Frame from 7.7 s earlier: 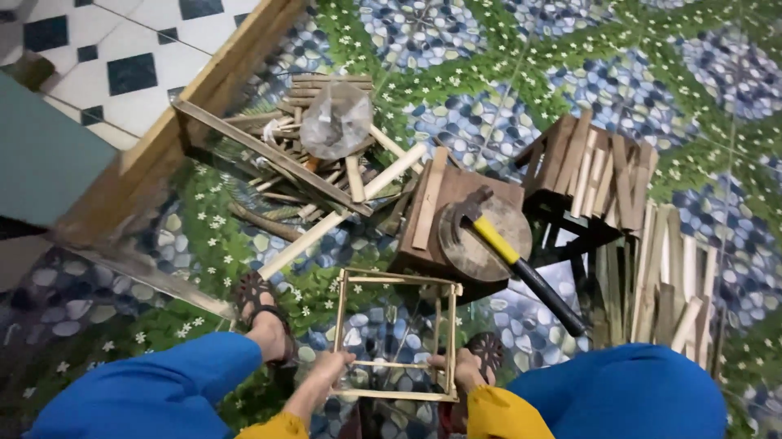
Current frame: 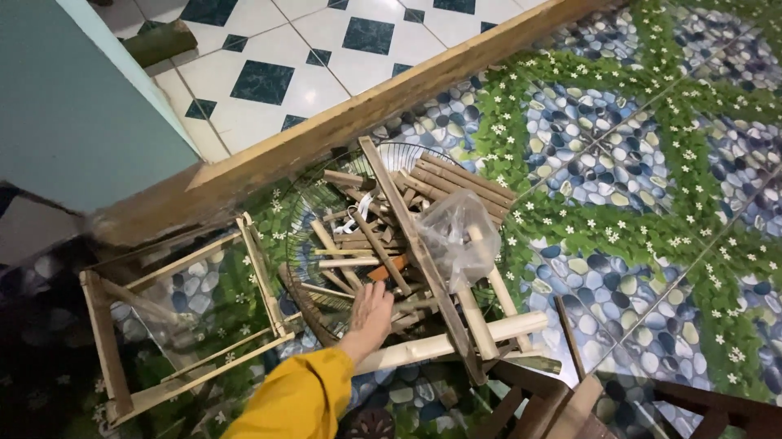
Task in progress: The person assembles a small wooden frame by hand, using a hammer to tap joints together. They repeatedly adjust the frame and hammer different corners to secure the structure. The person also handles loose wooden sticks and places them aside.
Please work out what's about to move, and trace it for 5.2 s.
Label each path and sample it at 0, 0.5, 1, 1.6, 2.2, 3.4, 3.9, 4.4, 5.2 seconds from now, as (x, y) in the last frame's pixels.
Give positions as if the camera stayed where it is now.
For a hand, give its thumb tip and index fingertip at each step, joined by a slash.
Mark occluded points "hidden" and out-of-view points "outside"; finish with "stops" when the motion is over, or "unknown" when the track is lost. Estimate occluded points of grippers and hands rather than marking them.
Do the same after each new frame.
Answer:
green-backed bamboo slat: (328, 293) (342, 285) (357, 278) (567, 363) outside outside outside outside outside
long pale bamboo stick: hidden (386, 276) (376, 270) (626, 354) outside outside outside stops
left hand: (391, 307)/(388, 299) (385, 291)/(385, 249) (358, 283)/(356, 275) (571, 413)/(563, 404) outside outside unknown

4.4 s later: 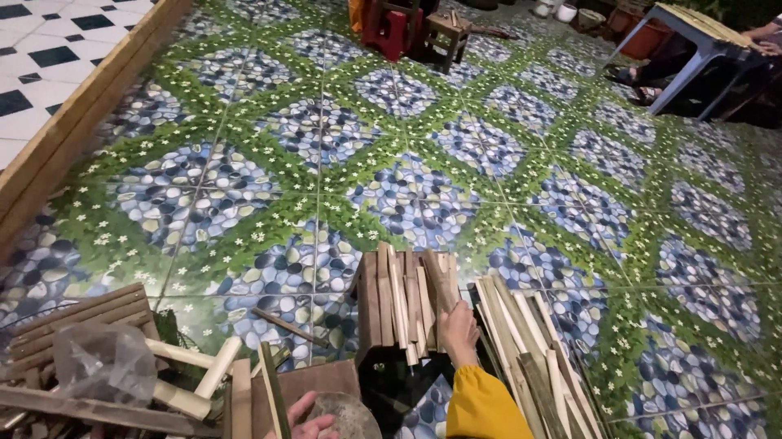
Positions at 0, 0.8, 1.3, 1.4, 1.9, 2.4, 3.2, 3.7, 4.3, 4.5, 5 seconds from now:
green-backed bamboo slat: (274, 393) outside outside outside outside outside outside outside outside outside outside
short bamboo slat: (447, 287) (368, 427) (341, 411) (338, 419) outside outside outside outside stops
brown wooden slat: (435, 283) outside outside outside outside outside outside outside hidden hidden hidden
left hand: (313, 418)/(312, 398) outside outside outside outside outside outside outside outside outside outside
right hand: (447, 312)/(454, 311) outside outside outside outside outside outside outside outside outside outside

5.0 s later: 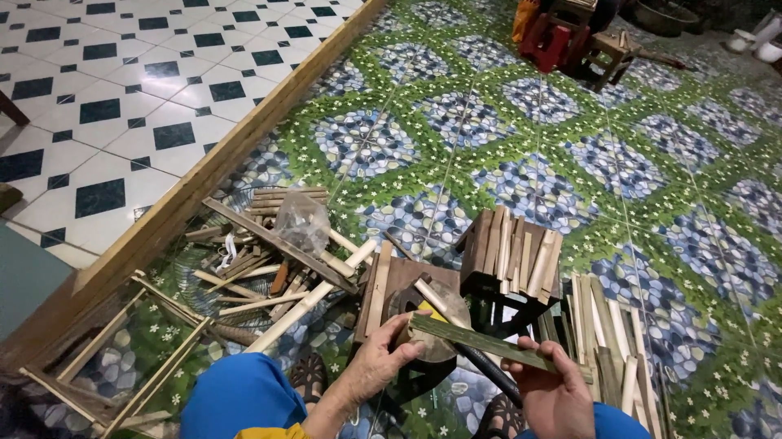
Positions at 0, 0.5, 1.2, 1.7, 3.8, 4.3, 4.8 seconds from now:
green-backed bamboo slat: (495, 346) (491, 347) (463, 367) (459, 364) (468, 338) (455, 346) (455, 346)
brown wooden slat: hidden hidden (376, 375) (371, 355) (357, 345) (369, 331) (368, 333)
left hand: (424, 337)/(433, 312) (413, 342)/(429, 304) (377, 301)/(396, 310) (381, 304)/(389, 308) (374, 300)/(378, 294) (382, 301)/(393, 301) (386, 300)/(395, 310)
right hand: (560, 347)/(546, 352) (555, 347)/(542, 354) (508, 359)/(495, 360) (494, 364)/(489, 353) (515, 338)/(493, 343) (501, 340)/(475, 342) (505, 341)/(477, 343)

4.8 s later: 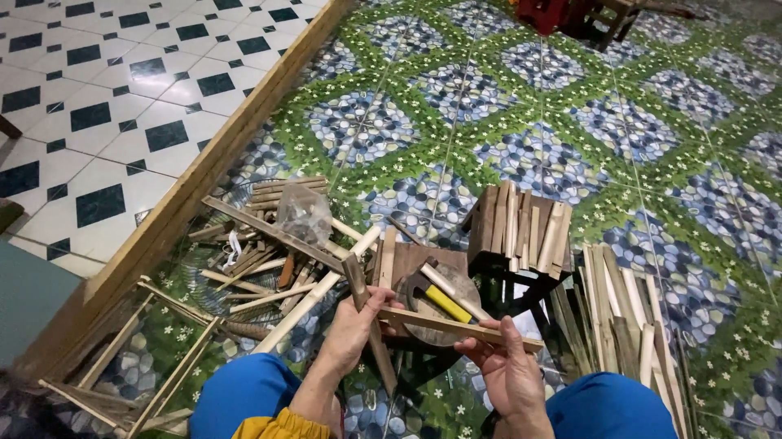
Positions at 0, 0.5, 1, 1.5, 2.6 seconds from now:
green-backed bamboo slat: (458, 329) (464, 328) (467, 328) (369, 346) (399, 377)
brown wooden slat: (369, 323) (371, 323) (363, 340) (356, 316) (404, 356)
left hand: (384, 289)/(395, 297) (370, 285)/(397, 290) (378, 294)/(382, 302) (378, 302)/(383, 307) (421, 345)/(431, 346)
right hand: (509, 320)/(481, 324) (514, 322)/(485, 325) (498, 332)/(490, 328) (407, 394)/(397, 351) (453, 347)/(441, 330)

